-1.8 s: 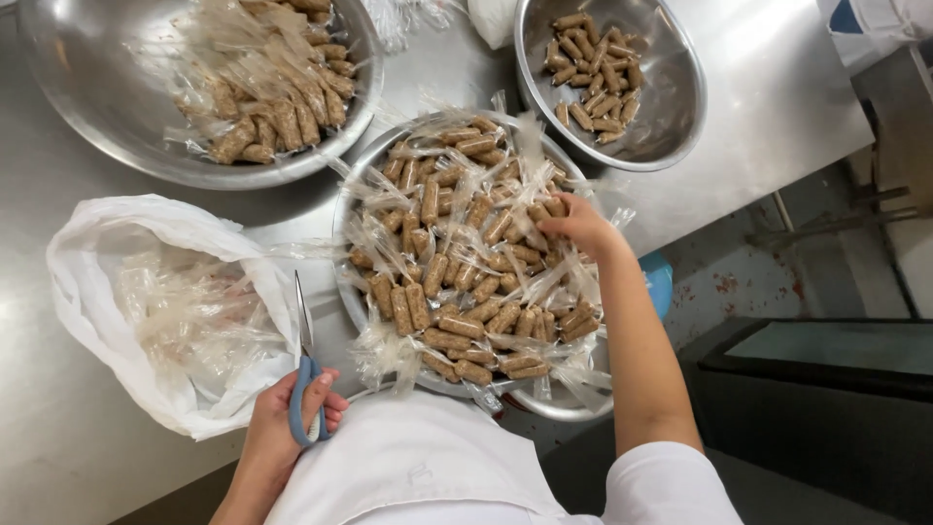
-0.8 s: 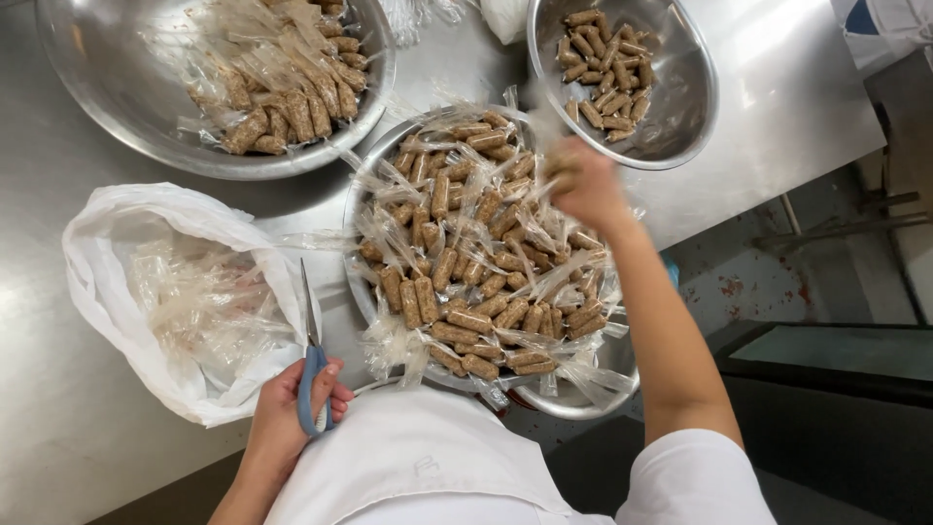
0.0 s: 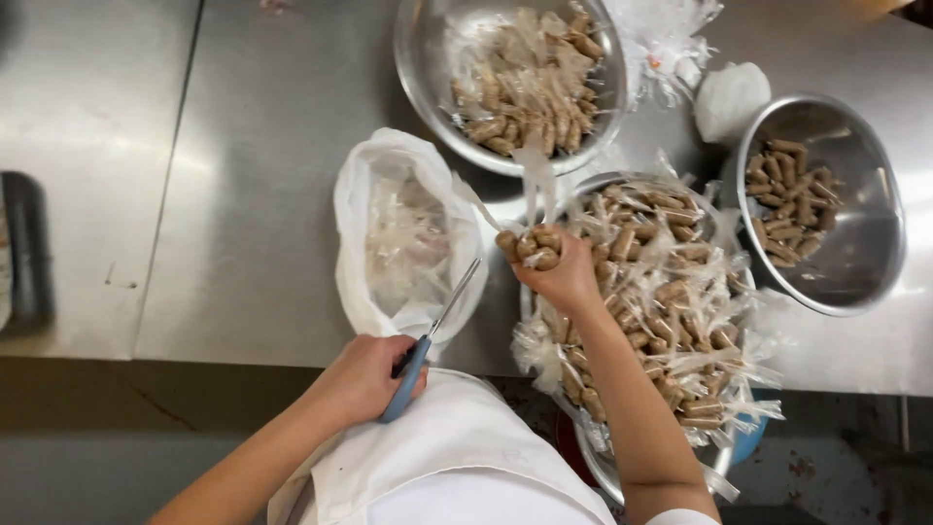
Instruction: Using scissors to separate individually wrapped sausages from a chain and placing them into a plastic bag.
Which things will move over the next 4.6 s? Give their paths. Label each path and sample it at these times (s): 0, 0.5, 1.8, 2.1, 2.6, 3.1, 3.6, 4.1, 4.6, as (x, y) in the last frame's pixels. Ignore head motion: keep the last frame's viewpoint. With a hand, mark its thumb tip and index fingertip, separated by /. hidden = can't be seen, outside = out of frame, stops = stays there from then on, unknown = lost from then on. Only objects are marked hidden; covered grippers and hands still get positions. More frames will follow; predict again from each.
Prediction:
blue-handled scissors: (427, 338) (370, 320) (380, 315) (377, 315) (395, 324) (404, 318) (401, 319) (400, 306) (395, 313)
bunch of wrapped sausages: (531, 246) (450, 266) (448, 260) (448, 266) (483, 209) (481, 225) (481, 233) (473, 246) (476, 251)
left hand: (427, 377)/(412, 379) (368, 356)/(359, 359) (374, 356)/(373, 352) (369, 352)/(369, 353) (393, 353)/(399, 363) (407, 343)/(411, 357) (405, 350)/(409, 363) (406, 336)/(409, 349) (400, 334)/(402, 352)
right hand: (519, 267)/(529, 245) (459, 279)/(454, 258) (460, 264)/(457, 249) (460, 268)/(455, 255) (470, 202)/(477, 206) (478, 214)/(474, 207) (472, 225)/(472, 214) (458, 238)/(463, 227) (455, 249)/(473, 238)

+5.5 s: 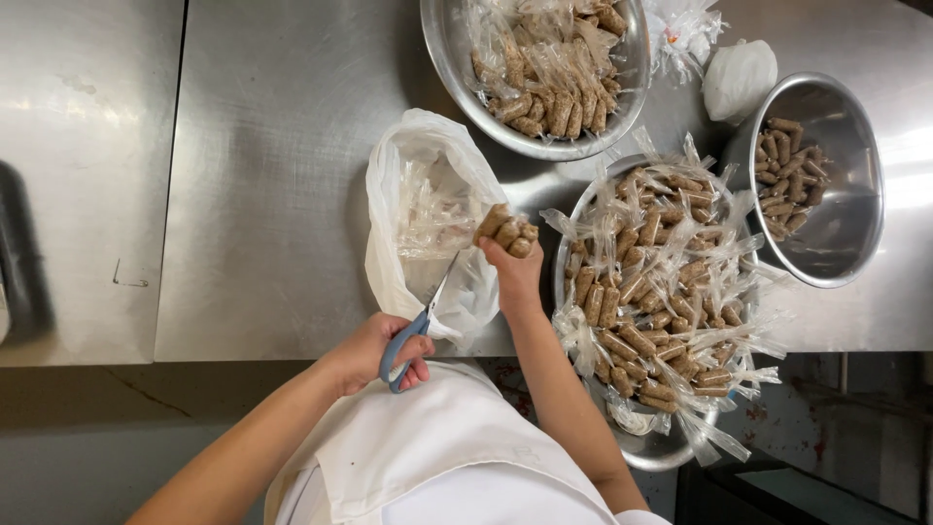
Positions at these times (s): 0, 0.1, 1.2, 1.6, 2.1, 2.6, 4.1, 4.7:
blue-handled scissors: (427, 314) (425, 310) (401, 270) (372, 186) (285, 219) (456, 157) (492, 269) (475, 270)
white plastic bag of wrapper scraps: (436, 225) (436, 225) (436, 225) (448, 223) (424, 245) (434, 236) (439, 214) (439, 214)
bunch of wrapped sausages: (507, 232) (499, 234) (678, 218) hidden hidden hidden hidden hidden
bunch of wrapped sausages: hidden hidden hidden hidden hidden hidden (715, 290) (745, 238)
left hand: (433, 342)/(430, 353) (431, 349)/(426, 354) (410, 309)/(403, 288) (401, 218)/(362, 193) (312, 258)/(278, 223) (435, 192)/(445, 147) (467, 295)/(489, 257) (447, 292)/(472, 253)
right hand: (477, 241)/(498, 237) (478, 248)/(495, 236) (650, 211)/(658, 205) (579, 220)/(605, 192) (535, 213)/(540, 185) (429, 308)/(418, 283) (704, 291)/(707, 295) (723, 238)/(725, 224)

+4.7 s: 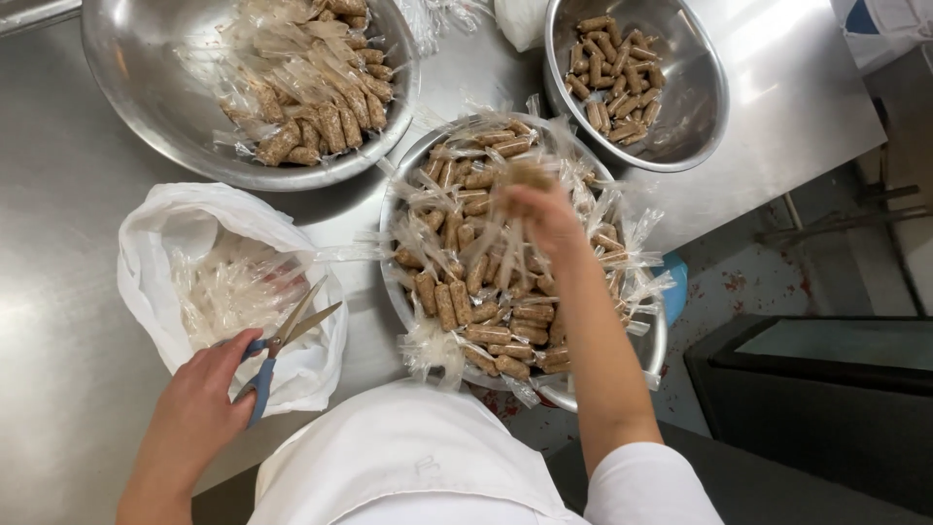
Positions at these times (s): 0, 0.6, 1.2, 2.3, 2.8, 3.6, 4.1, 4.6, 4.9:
blue-handled scissors: (274, 346) (177, 350) (261, 417) (260, 404) (254, 408) (256, 401) (228, 418) (244, 418) (250, 407)
bunch of wrapped sausages: (525, 184) (467, 276) (322, 297) (309, 316) (308, 312) (306, 328) (309, 329) (286, 255) (296, 262)
left hand: (253, 384)/(256, 333) (219, 376)/(185, 342) (274, 458)/(263, 445) (265, 445)/(264, 442) (260, 446)/(266, 438) (265, 444)/(269, 434) (233, 455)/(244, 455) (254, 454)/(273, 462) (264, 434)/(279, 444)
right hand: (502, 194)/(501, 178) (478, 285)/(459, 277) (311, 331)/(309, 297) (328, 325)/(317, 307) (328, 317)/(314, 303) (326, 332)/(311, 319) (328, 332)/(315, 318) (274, 250)/(272, 229) (285, 255)/(289, 237)

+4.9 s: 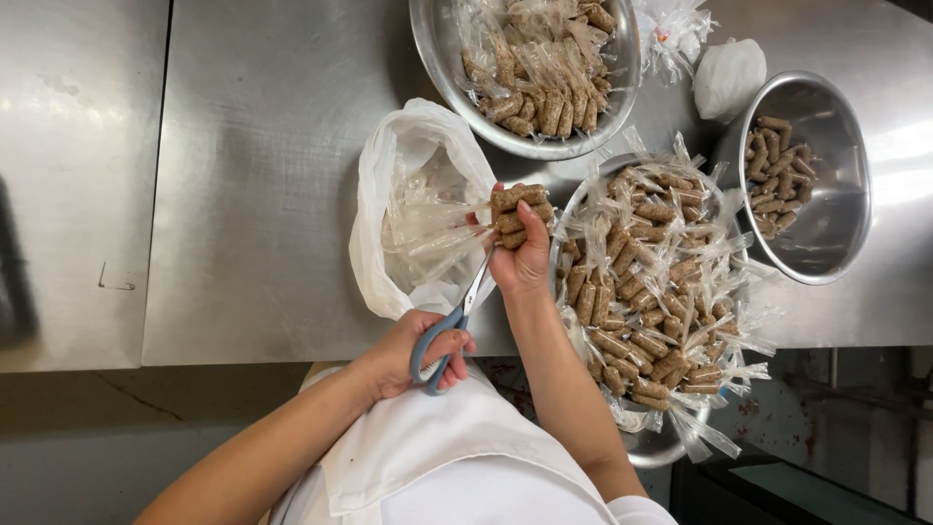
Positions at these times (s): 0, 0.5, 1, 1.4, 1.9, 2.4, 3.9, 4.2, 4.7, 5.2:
blue-handled scissors: (462, 312) (457, 309) (457, 296) (455, 301) (422, 310) (476, 300) (524, 305) (528, 301) (491, 298) (455, 312)
bunch of wrapped sausages: (519, 214) (522, 220) (513, 234) (515, 241) (901, 201) hidden hidden hidden hidden hidden
bunch of wrapped sausages: hidden hidden hidden hidden hidden hidden (713, 333) (750, 289) (732, 236) (530, 236)
left hand: (469, 338)/(470, 352) (466, 338)/(466, 351) (465, 328)/(465, 336) (465, 330)/(465, 338) (431, 330)/(433, 342) (485, 323)/(483, 333) (535, 329)/(532, 335) (541, 324)/(537, 330) (505, 328)/(503, 324) (457, 354)/(442, 346)
right hand: (519, 205)/(520, 192) (522, 209)/(524, 203) (516, 222)/(517, 217) (518, 230)/(521, 228) (824, 246)/(826, 244) (727, 279)/(726, 277) (696, 340)/(712, 328) (735, 304)/(759, 271) (692, 243)/(726, 218) (519, 272)/(518, 220)

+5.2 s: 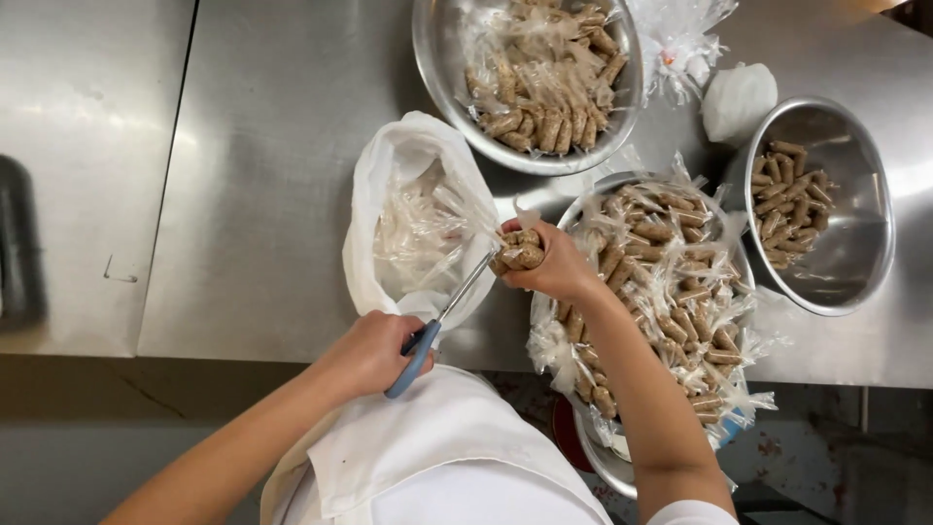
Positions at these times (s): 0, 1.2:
blue-handled scissors: (437, 321) (400, 311)
bunch of wrapped sausages: (518, 249) (486, 244)
left hand: (436, 362)/(423, 354) (395, 345)/(396, 355)
right hand: (505, 284)/(507, 233) (498, 263)/(489, 236)

